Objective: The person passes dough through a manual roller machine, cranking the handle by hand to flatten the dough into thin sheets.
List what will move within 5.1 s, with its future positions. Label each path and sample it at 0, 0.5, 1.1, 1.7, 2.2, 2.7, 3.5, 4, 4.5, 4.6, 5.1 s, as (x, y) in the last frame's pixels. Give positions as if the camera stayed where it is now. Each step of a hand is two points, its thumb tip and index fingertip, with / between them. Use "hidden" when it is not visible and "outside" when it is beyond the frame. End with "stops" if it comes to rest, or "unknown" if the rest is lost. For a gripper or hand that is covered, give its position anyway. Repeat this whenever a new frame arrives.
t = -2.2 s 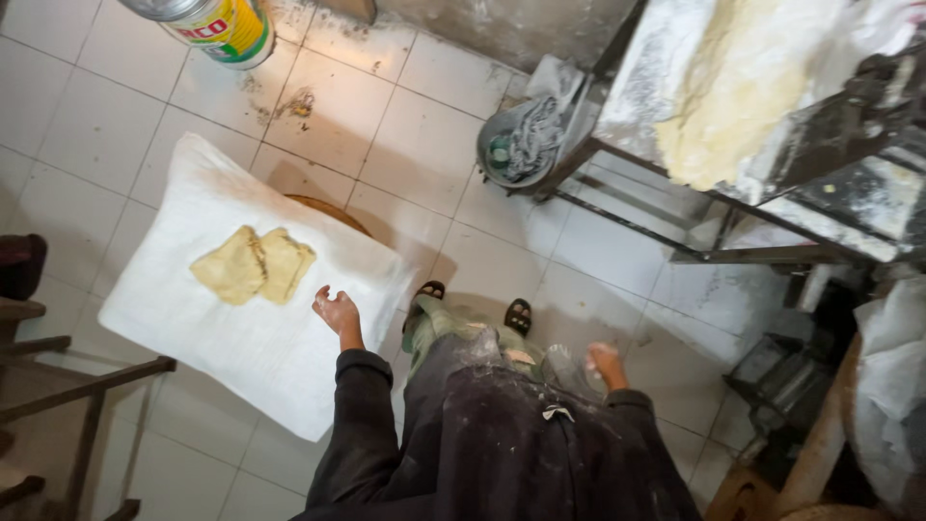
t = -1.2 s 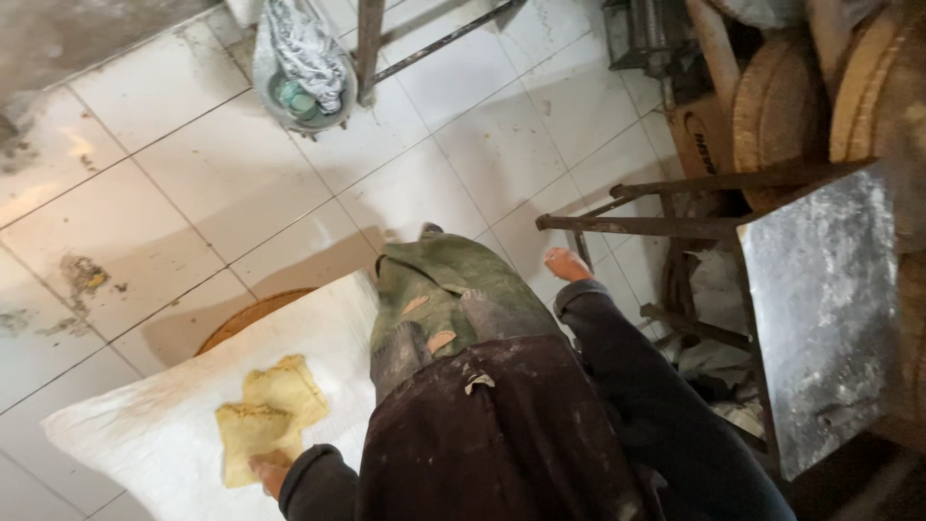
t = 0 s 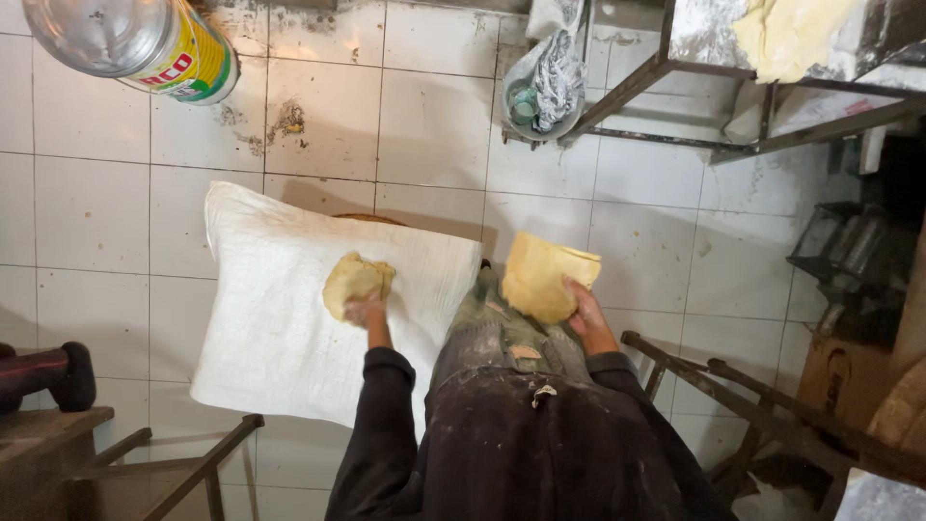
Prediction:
folded yellow dough piece: (547, 276) (605, 328) (589, 328) (677, 294) (854, 267) outside outside outside outside outside outside
folded yellow dough piece: (357, 285) (347, 290) (341, 305) (459, 287) (824, 217) outside outside stops
left hand: (381, 277)/(350, 288) (328, 281)/(313, 323) (327, 299)/(311, 309) (446, 279)/(426, 261) (659, 204)/(669, 192) (864, 108)/(882, 108) outside outside outside outside outside
right hand: (564, 274)/(553, 267) (611, 315)/(604, 308) (602, 305)/(591, 298) (669, 261)/(652, 260) (814, 253)/(809, 245) (846, 288)/(881, 276) outside outside outside outside outside

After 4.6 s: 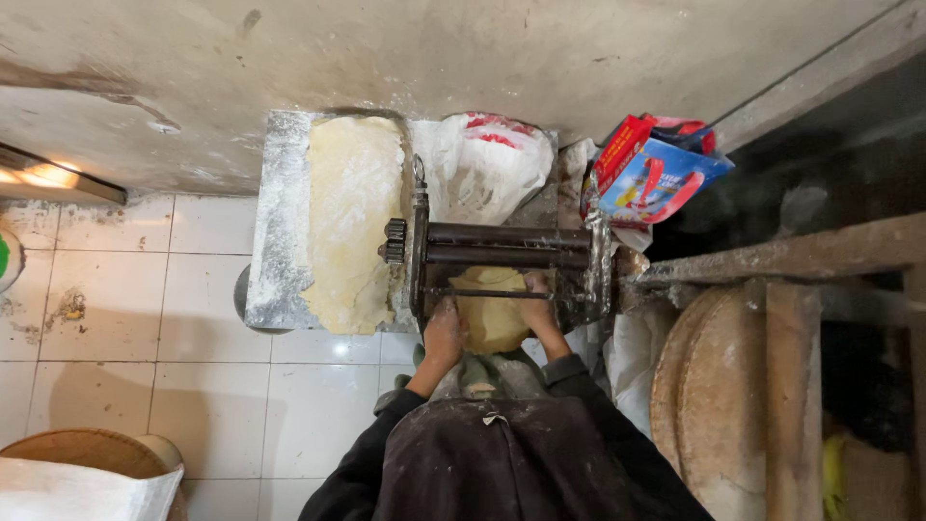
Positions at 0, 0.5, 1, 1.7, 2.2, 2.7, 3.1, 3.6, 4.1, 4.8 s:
folded yellow dough piece: (491, 311) (492, 312) (497, 311) (505, 306) (496, 305) (497, 317) (492, 335) (517, 328) (531, 332) (534, 346)
left hand: (463, 318)/(450, 294) (466, 310)/(449, 296) (467, 311)/(452, 300) (498, 297)/(474, 279) (475, 302)/(465, 291) (487, 347)/(489, 327) (483, 341)/(480, 321) (516, 336)/(506, 318) (535, 347)/(522, 322) (544, 358)/(533, 337)
right hand: (508, 284)/(519, 273) (502, 298)/(505, 291) (508, 304)/(503, 301) (510, 294)/(494, 282) (508, 290)/(500, 280) (506, 308)/(485, 297) (512, 343)/(507, 313) (538, 328)/(533, 310) (546, 330)/(543, 311) (543, 343)/(543, 333)

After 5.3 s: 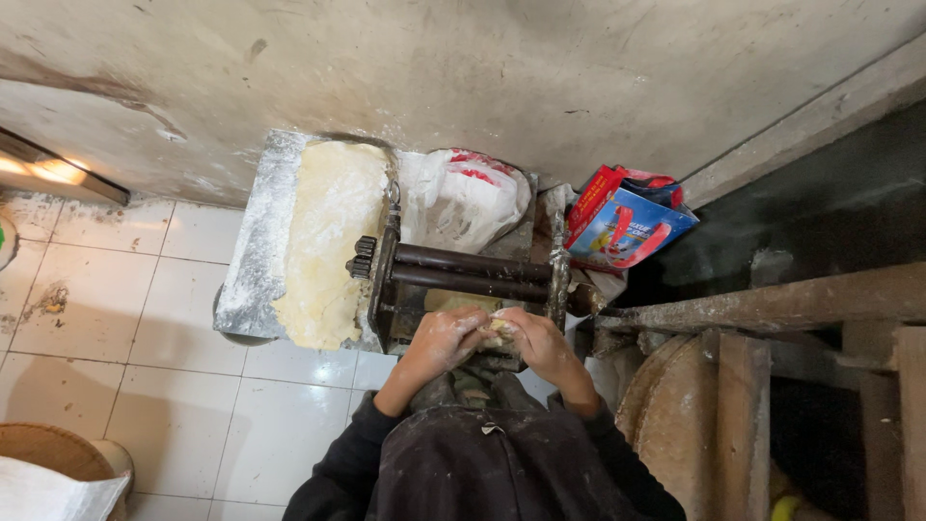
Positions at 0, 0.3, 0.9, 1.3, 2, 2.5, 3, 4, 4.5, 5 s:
folded yellow dough piece: (492, 331) (488, 325) (495, 300) (525, 249) (563, 237) (541, 259) (534, 248) (503, 248) (502, 239) (500, 251)
metal crank handle: hidden hidden (617, 313) (612, 336) (704, 316) (617, 266) (615, 261) (618, 267) (631, 360) (643, 371)
left hand: (492, 334)/(486, 323) (500, 341)/(490, 321) (518, 274)/(514, 261) (539, 228)/(531, 219) (561, 243)/(558, 232) (541, 273)/(535, 259) (538, 237)/(536, 234) (510, 282)/(513, 274) (520, 273)/(516, 267) (502, 282)/(498, 275)
right hand: (507, 326)/(500, 313) (505, 315)/(502, 306) (611, 297)/(607, 284) (586, 337)/(597, 332) (673, 285)/(680, 305) (598, 257)/(593, 259) (593, 264)/(591, 264) (591, 262)/(593, 264) (596, 348)/(615, 357) (608, 355)/(622, 366)

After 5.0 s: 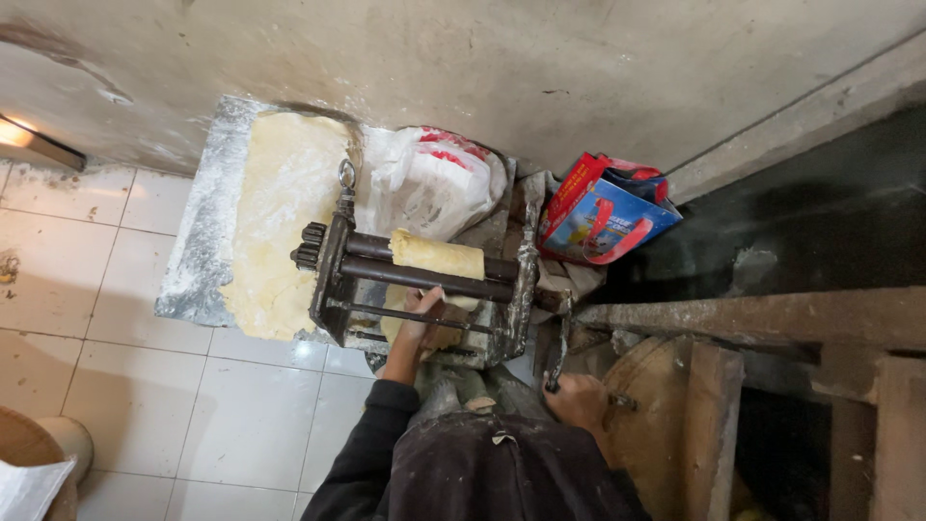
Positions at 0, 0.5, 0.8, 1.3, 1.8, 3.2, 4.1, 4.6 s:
folded yellow dough piece: (437, 258) (432, 250) (425, 265) (427, 263) (425, 277) (405, 339) (398, 357) (406, 355)
metal crank handle: (580, 394) (645, 330) (566, 250) (640, 348) (558, 376) (575, 249) (563, 273) (625, 375)
left hand: (437, 291)/(435, 283) (423, 283)/(425, 271) (396, 282)/(405, 277) (400, 318)/(404, 320) (404, 321)/(412, 311) (387, 355)/(412, 355) stops
right hand: (545, 375)/(561, 385) (636, 288)/(627, 316) (550, 240)/(551, 246) (599, 322)/(610, 336) (527, 362)/(552, 372) (552, 246)/(551, 246) (545, 266)/(540, 263) (580, 358)/(590, 364)

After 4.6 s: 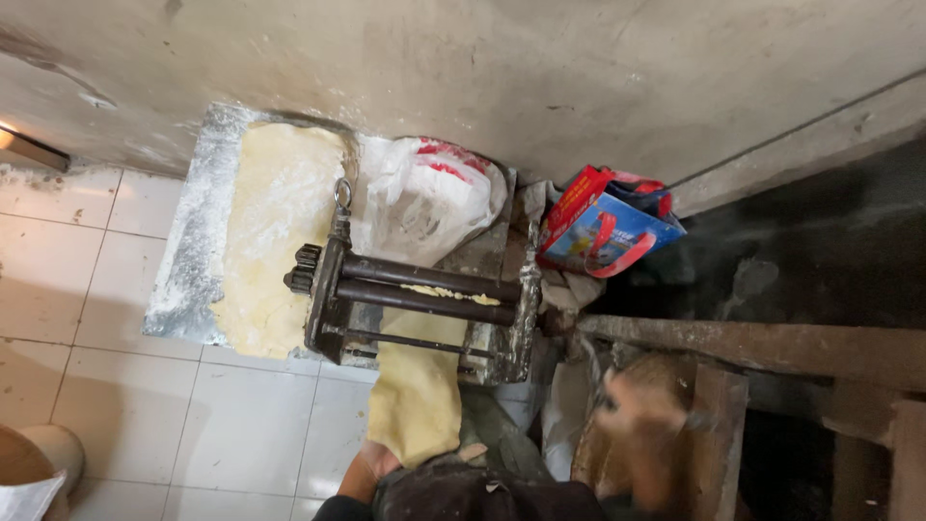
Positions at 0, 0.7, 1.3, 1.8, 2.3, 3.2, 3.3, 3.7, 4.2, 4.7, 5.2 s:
folded yellow dough piece: (417, 388) (413, 389) (338, 392) (65, 423) (70, 163) (178, 265) (172, 265) (155, 276) (157, 287) (159, 293) (147, 295)
metal crank handle: (645, 408) (574, 421) hidden hidden hidden hidden hidden hidden hidden hidden hidden
left hand: (394, 395)/(426, 387) (418, 397)/(441, 390) (304, 430)/(325, 421) (40, 408)/(97, 373) (36, 197)/(54, 182) (139, 311)/(155, 307) (136, 314)/(152, 309) (110, 319)/(133, 302) (114, 307)/(144, 301) (121, 271)/(136, 264) (114, 273)/(120, 266)
right hand: (598, 390)/(608, 396) (530, 412)/(549, 393) (322, 411)/(334, 396) (56, 428)/(73, 398) (117, 217)/(131, 195) (213, 301)/(226, 286) (211, 301)/(222, 286) (195, 305)/(212, 291) (191, 315)/(204, 297) (194, 317)/(206, 300) (180, 319)/(185, 301)

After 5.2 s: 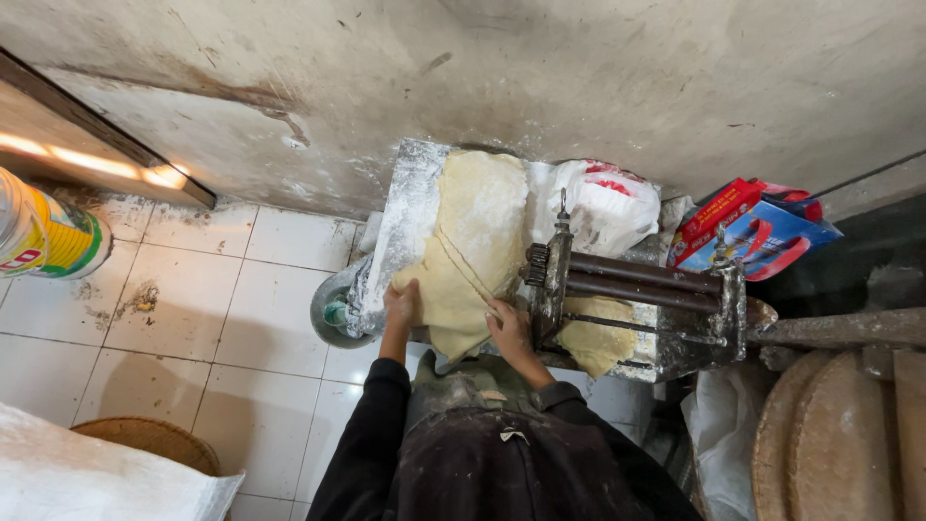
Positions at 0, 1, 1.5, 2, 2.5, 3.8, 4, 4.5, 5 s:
folded yellow dough piece: (449, 297) (445, 309) (528, 379) (694, 415) (758, 311) (710, 252) (681, 257) (709, 317) (689, 364)
metal crank handle: hidden hidden hidden hidden hidden (842, 426) (896, 430) outside (811, 291)
left hand: (418, 278)/(413, 273) (427, 263)/(415, 253) (522, 361)/(536, 332) (625, 401)/(639, 379) (767, 289)/(764, 264) (709, 230)/(709, 237) (679, 242)/(681, 248) (709, 320)/(715, 311) (688, 406)/(684, 400)
right hand: (488, 318)/(490, 302) (476, 347)/(483, 338) (582, 382)/(573, 343) (802, 425)/(767, 372) (821, 334)/(817, 317) (800, 420)/(813, 419) (842, 417)/(857, 420) outside (789, 288)/(780, 288)

